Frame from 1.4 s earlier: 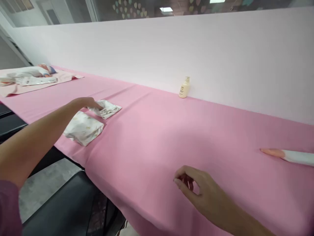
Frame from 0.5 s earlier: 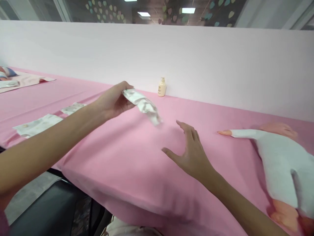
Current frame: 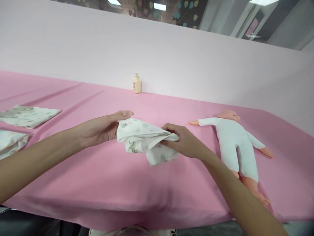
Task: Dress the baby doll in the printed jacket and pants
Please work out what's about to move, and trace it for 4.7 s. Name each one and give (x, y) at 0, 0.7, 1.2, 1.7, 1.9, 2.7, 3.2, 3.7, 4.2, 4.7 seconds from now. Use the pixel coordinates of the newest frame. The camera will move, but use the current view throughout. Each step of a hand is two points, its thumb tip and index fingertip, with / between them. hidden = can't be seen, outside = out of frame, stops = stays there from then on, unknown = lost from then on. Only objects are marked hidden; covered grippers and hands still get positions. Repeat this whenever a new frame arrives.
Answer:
white printed baby jacket: (146, 140) (151, 132) (148, 128) (139, 151) (142, 153) (138, 125) (136, 131) (134, 123) (138, 123) (146, 121)
left hand: (134, 115)/(133, 116) (143, 125)/(141, 118) (143, 114)/(142, 115) unknown
right hand: (160, 138)/(159, 135) (161, 131)/(163, 127) (158, 129)/(158, 121) (142, 132)/(137, 130) (129, 145)/(117, 139) (145, 111)/(148, 110) (135, 122)/(133, 121) (169, 105)/(169, 107) (168, 115)/(172, 113) unknown

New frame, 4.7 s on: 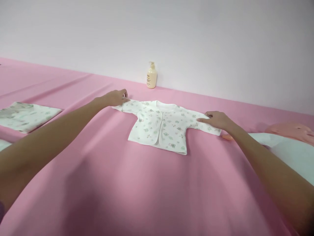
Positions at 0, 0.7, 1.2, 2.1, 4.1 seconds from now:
white printed baby jacket: (160, 126) (164, 120) (162, 127) (163, 126) (157, 131)
baby doll with white cloth body: (292, 154) (292, 154) (292, 154) (292, 154) (220, 143)
left hand: (129, 100)/(125, 98) (157, 138)/(150, 138) (119, 115)/(116, 117) (146, 110)/(147, 105) (177, 113)/(173, 109)

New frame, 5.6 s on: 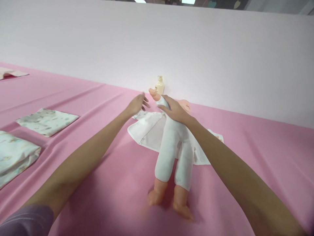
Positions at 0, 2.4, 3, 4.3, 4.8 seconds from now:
white printed baby jacket: (155, 132) (184, 146) (181, 145) (180, 143) (185, 143)
baby doll with white cloth body: (176, 134) (165, 130) (160, 129) (165, 135) (163, 135)
left hand: (150, 95)/(149, 103) (158, 106)/(155, 109) (159, 107)/(156, 109) (190, 122)/(203, 114) (194, 127)/(193, 123)
right hand: (158, 104)/(157, 96) (187, 123)/(187, 124) (179, 124)/(181, 123) (192, 130)/(196, 133) (201, 128)/(203, 132)

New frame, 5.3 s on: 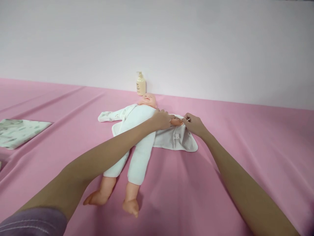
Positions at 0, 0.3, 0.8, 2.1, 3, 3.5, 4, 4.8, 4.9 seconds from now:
white printed baby jacket: (169, 137) (169, 137) (169, 135) (165, 136) (166, 133) stops
left hand: (172, 122)/(173, 118) (173, 121)/(175, 117) (179, 123)/(174, 120) (150, 107)/(157, 106) (131, 105)/(128, 111) (118, 118)/(116, 116) (111, 126)/(112, 118) (113, 128)/(110, 128) (117, 127)/(113, 128)
right hand: (183, 120)/(186, 122) (182, 120)/(187, 122) (185, 120)/(190, 123) (158, 118)/(160, 121) (161, 104)/(158, 107) (173, 124)/(178, 124) (176, 134)/(175, 126) (180, 137)/(184, 136) (177, 137)/(185, 138)

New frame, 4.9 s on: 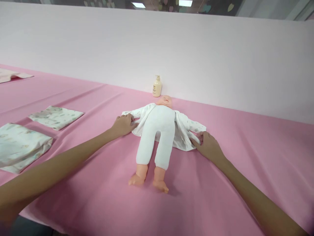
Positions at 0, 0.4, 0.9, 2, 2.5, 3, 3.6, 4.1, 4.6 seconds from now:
white printed baby pants: (56, 117) (56, 117) (56, 117) (56, 117) (56, 117) (56, 117) (56, 117) (58, 112) (59, 107)
left hand: (137, 123)/(133, 123) (126, 122)/(120, 118) (156, 105)/(150, 107) (158, 104)/(157, 108) (142, 105)/(139, 108) (135, 114)/(133, 112) (123, 113)/(120, 114) unknown
right hand: (191, 137)/(197, 139) (202, 140)/(211, 144) (180, 111)/(183, 116) (175, 106)/(178, 108) (189, 116)/(190, 118) (194, 127)/(198, 124) (202, 128)/(205, 127) (216, 162)/(217, 155) (206, 171)/(206, 165)

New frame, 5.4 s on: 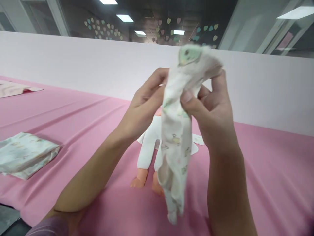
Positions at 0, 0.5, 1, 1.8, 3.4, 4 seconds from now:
white printed baby pants: (178, 125) (163, 131) (174, 124) (142, 181) (143, 182) (153, 175)
left hand: (175, 73)/(185, 86) (180, 84)/(165, 97) (147, 64)/(142, 58) (182, 110)/(170, 94) (144, 152)/(146, 138) (140, 160)/(153, 148)
right hand: (175, 89)/(192, 74) (167, 97)/(186, 96) (209, 83)/(212, 71) (162, 143)/(173, 116) unknown

